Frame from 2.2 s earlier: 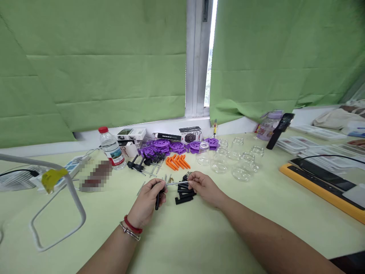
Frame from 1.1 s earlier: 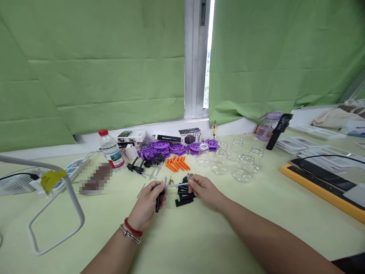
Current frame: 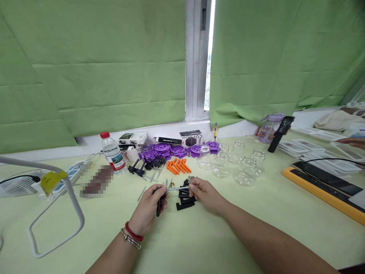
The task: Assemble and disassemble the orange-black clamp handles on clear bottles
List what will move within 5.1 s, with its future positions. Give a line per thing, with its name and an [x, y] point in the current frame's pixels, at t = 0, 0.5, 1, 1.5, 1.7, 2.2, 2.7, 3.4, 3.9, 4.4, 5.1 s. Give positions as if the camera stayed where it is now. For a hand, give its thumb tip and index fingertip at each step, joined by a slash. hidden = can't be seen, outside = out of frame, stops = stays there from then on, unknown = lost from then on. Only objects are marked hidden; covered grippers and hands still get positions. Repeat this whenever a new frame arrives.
black crank handle with metal shaft: [165, 194] [165, 194] [165, 195] [165, 195] [165, 195] [165, 196] [165, 196] [122, 197] [119, 198] [115, 199] [115, 199]
left hand: [167, 186]/[167, 190] [166, 185]/[166, 190] [166, 186]/[167, 190] [167, 186]/[167, 190] [166, 185]/[166, 190] [167, 186]/[167, 191] [173, 195]/[173, 194] [126, 192]/[122, 195] [134, 181]/[129, 180] [154, 188]/[155, 189] [155, 181]/[157, 187]
right hand: [190, 185]/[192, 192] [190, 186]/[189, 186] [190, 185]/[190, 190] [190, 185]/[191, 192] [190, 185]/[189, 188] [190, 188]/[191, 191] [192, 184]/[192, 187] [192, 182]/[191, 181] [195, 173]/[193, 170] [194, 172]/[193, 173] [165, 191]/[166, 197]

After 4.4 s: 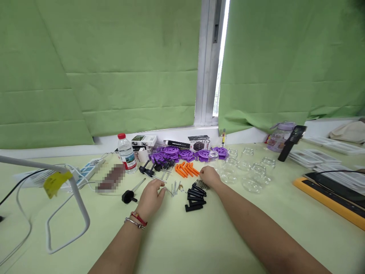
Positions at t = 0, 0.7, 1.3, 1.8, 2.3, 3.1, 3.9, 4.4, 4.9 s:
black crank handle with metal shaft: [151, 174] [151, 174] [151, 174] [153, 172] [153, 175] hidden [166, 186] [171, 182] [176, 188]
orange L-shaped handle: hidden [166, 183] [196, 169] stops
left hand: [165, 188]/[166, 188] [168, 180]/[168, 187] [151, 178]/[150, 175] [155, 173]/[153, 171] [154, 179]/[152, 176] unknown
right hand: [202, 176]/[201, 177] [176, 191]/[176, 197] [204, 178]/[202, 179] [201, 177]/[199, 179] [185, 184]/[186, 189] [189, 183]/[188, 184] [195, 199]/[195, 200] [200, 193]/[201, 195] [203, 184]/[203, 187]

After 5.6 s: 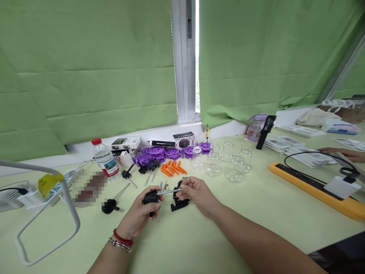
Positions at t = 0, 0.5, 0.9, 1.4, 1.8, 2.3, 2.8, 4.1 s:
left hand: [161, 203]/[160, 191] [158, 197]/[157, 195] stops
right hand: [181, 185]/[183, 187] [180, 186]/[183, 188] [180, 186]/[182, 188] [180, 187]/[182, 190] [181, 188]/[183, 192] [181, 186]/[184, 191] [181, 185]/[184, 195] [181, 186]/[187, 196]

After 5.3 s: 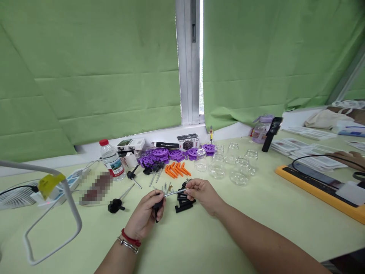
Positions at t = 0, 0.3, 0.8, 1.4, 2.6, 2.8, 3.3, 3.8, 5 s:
right hand: [186, 190]/[187, 189] [186, 190]/[188, 191] [186, 187]/[190, 198] [186, 186]/[191, 195] [186, 187]/[189, 194] [186, 190]/[187, 191] [187, 191]/[187, 188] [187, 190]/[188, 193] [186, 189]/[187, 192]

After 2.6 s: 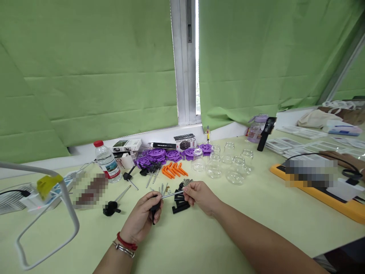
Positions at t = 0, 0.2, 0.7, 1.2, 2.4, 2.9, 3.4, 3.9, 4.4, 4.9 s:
right hand: [183, 188]/[186, 195] [182, 191]/[183, 191] [184, 192]/[184, 189] [183, 191]/[184, 194] [183, 190]/[184, 192] [185, 189]/[183, 193] [183, 184]/[186, 195] [183, 190]/[185, 194] [182, 190]/[181, 188] [182, 191]/[181, 188]

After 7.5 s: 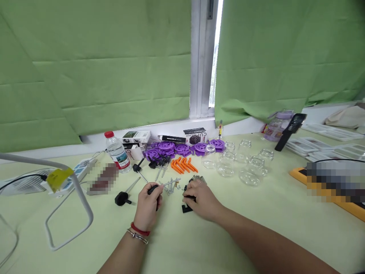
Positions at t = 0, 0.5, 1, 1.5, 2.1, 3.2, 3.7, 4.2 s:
black crank handle with metal shaft: [157, 190] [156, 189] [162, 193] [163, 194] [161, 194] stops
black L-shaped plastic handle: hidden [187, 195] [194, 184] [192, 185] [188, 189] hidden hidden hidden
right hand: [186, 198]/[184, 199] [187, 194]/[185, 200] [195, 181]/[197, 180] [190, 188]/[190, 187] [190, 185]/[190, 188] [190, 182]/[190, 190] stops

